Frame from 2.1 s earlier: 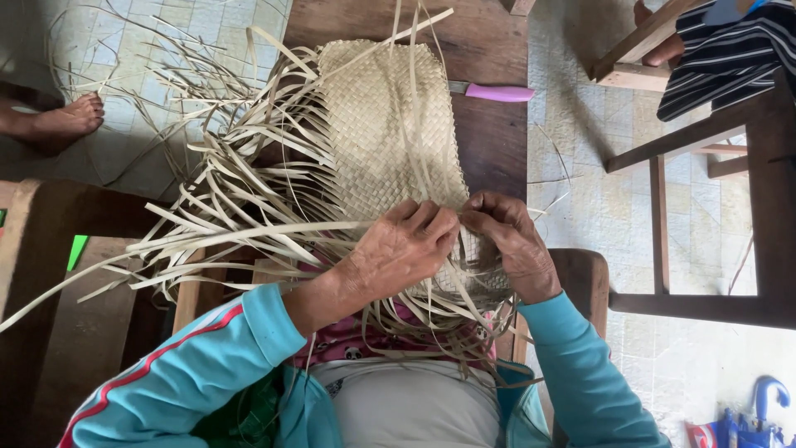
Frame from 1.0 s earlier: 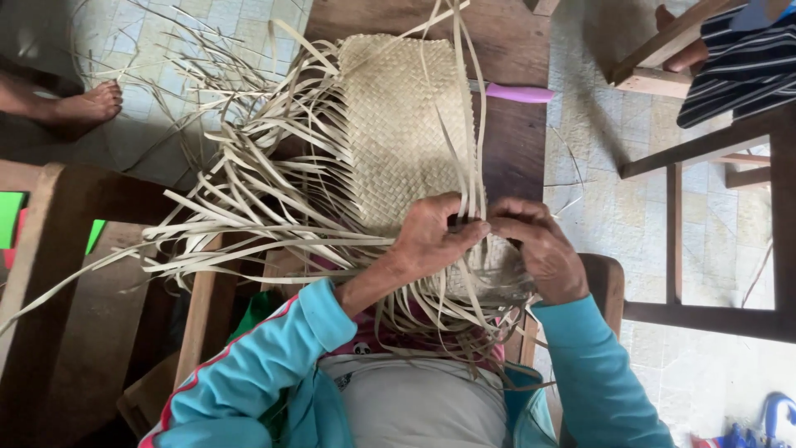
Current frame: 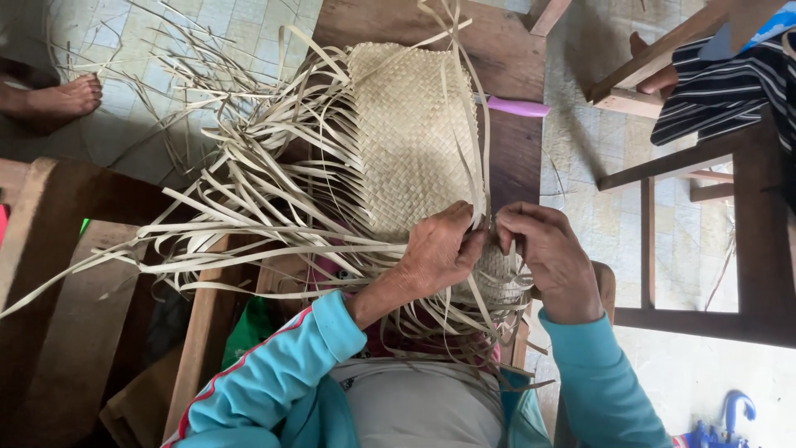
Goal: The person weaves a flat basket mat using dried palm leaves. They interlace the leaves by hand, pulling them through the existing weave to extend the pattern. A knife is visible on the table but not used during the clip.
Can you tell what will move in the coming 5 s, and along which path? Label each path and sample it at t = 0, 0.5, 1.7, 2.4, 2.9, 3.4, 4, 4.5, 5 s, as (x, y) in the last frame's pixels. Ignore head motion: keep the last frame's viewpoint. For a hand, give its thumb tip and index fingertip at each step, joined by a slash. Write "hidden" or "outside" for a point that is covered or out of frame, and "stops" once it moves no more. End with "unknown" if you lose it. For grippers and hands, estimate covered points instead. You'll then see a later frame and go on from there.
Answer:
left hand: (475, 233)/(474, 232) (475, 222)/(467, 227) (465, 230)/(458, 236) (447, 241)/(448, 249) (451, 245)/(462, 247) (455, 250)/(460, 261) (465, 269)/(464, 277) (457, 248)/(464, 255) (469, 240)/(464, 251)
right hand: (496, 212)/(490, 225) (501, 175)/(498, 187) (477, 241)/(476, 236) (511, 220)/(508, 197) (473, 267)/(470, 267) (501, 287)/(495, 285) (492, 290)/(480, 292) (514, 223)/(501, 227) (482, 263)/(485, 241)

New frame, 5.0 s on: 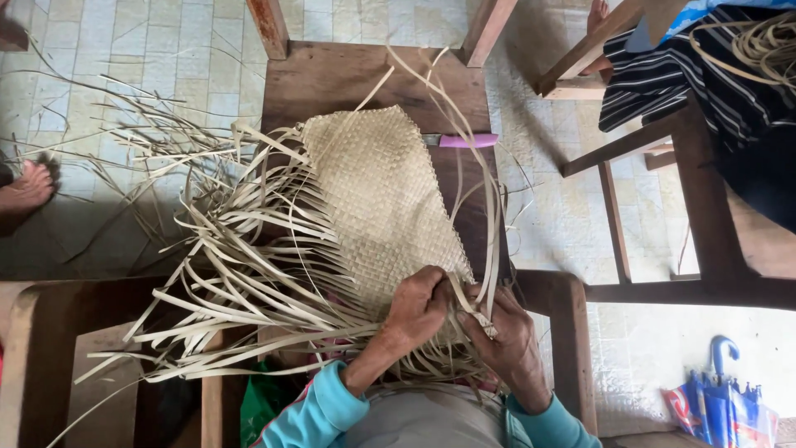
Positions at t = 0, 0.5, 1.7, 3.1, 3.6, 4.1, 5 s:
woven palm leaf mat: (386, 228) (384, 226) (384, 222) (386, 217) (401, 221) (387, 221) (395, 201)
left hand: (447, 290)/(444, 302) (453, 286)/(456, 292) (441, 283)/(452, 290) (463, 237)/(461, 244) (424, 144)/(409, 112) (466, 260)/(461, 240) (418, 242)/(429, 244)
right hand: (462, 315)/(461, 293) (473, 321)/(472, 321) (475, 318)/(472, 301) (461, 276)/(463, 285) (458, 288)/(457, 291) (460, 281)/(457, 277) (459, 260)/(460, 265)

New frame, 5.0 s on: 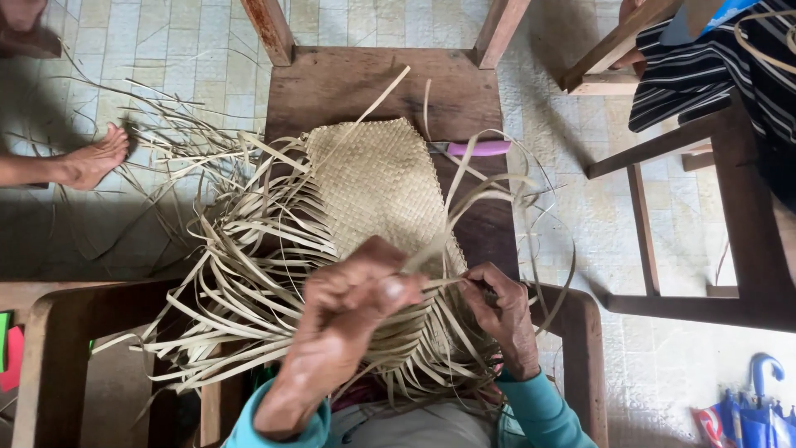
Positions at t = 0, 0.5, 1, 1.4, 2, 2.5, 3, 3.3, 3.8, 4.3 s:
left hand: (398, 285)/(407, 290) (359, 228)/(334, 214) (449, 277)/(446, 282) (430, 227)/(425, 231) (76, 126)/(78, 117) (471, 296)/(448, 285) (449, 305)/(442, 302) (446, 302)/(444, 303) (443, 299)/(447, 301) (436, 289)/(445, 297)
right hand: (460, 283)/(461, 288) (451, 291)/(453, 292) (458, 288)/(462, 301) (462, 290)/(471, 307) (466, 294)/(469, 305) (464, 306)/(465, 308) (454, 310)/(451, 299) (456, 306)/(448, 304) (449, 303)/(450, 303) (457, 296)/(453, 308)

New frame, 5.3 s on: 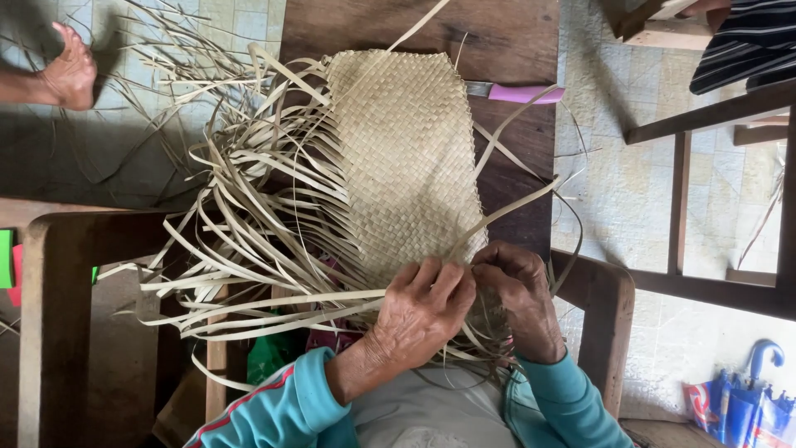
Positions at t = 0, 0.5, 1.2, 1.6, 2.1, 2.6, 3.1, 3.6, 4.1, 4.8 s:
left hand: (464, 278)/(465, 276) (451, 267)/(441, 254) (463, 274)/(458, 283) (467, 273)/(455, 286) (462, 269)/(438, 283) (468, 269)/(450, 287) (466, 274)/(463, 281) (471, 269)/(467, 274) (462, 270)/(462, 267) (445, 275)/(446, 283)
right hand: (470, 272)/(468, 278) (475, 271)/(472, 282) (477, 283)/(473, 289) (489, 282)/(489, 275) (485, 301)/(485, 302) (491, 286)/(485, 276) (487, 270)/(484, 263) (477, 243)/(471, 243) (481, 256)/(473, 237) (473, 276)/(474, 265)

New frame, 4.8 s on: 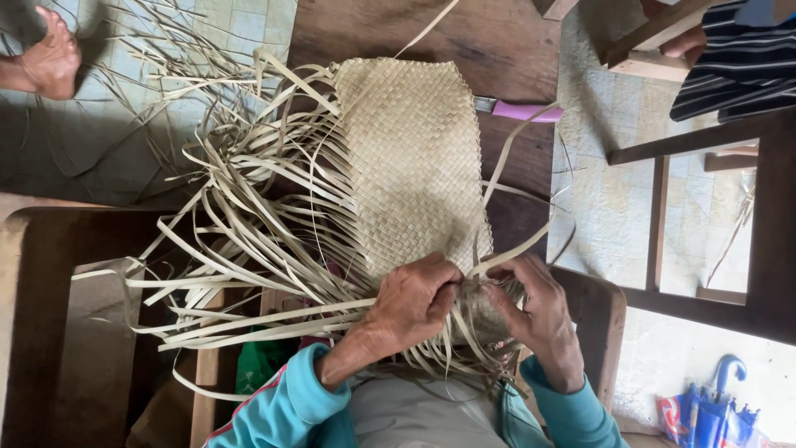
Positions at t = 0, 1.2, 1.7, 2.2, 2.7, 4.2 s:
left hand: (453, 285)/(453, 292) (460, 288)/(468, 296) (472, 305)/(478, 300) (459, 297)/(477, 300) (464, 278)/(475, 289) (471, 267)/(474, 270)
right hand: (483, 286)/(484, 275) (493, 335)/(488, 327) (501, 315)/(487, 315) (510, 292)/(505, 274) (488, 281)/(487, 273) (485, 286)/(480, 285)

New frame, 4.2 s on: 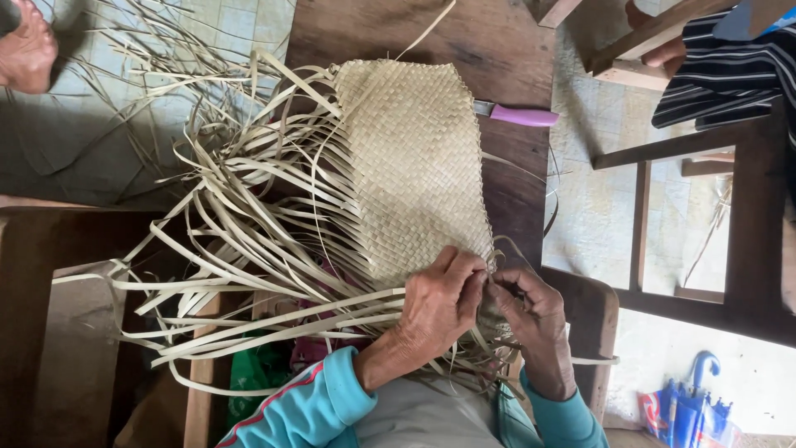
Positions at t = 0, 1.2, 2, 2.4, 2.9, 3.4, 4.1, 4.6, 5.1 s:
left hand: (476, 270)/(479, 273) (203, 56)/(169, 52) (465, 276)/(456, 294) (467, 275)/(466, 283) (467, 275)/(465, 280) (471, 274)/(465, 278) (485, 279)/(480, 291) (457, 291)/(454, 293) (468, 288)/(474, 287)

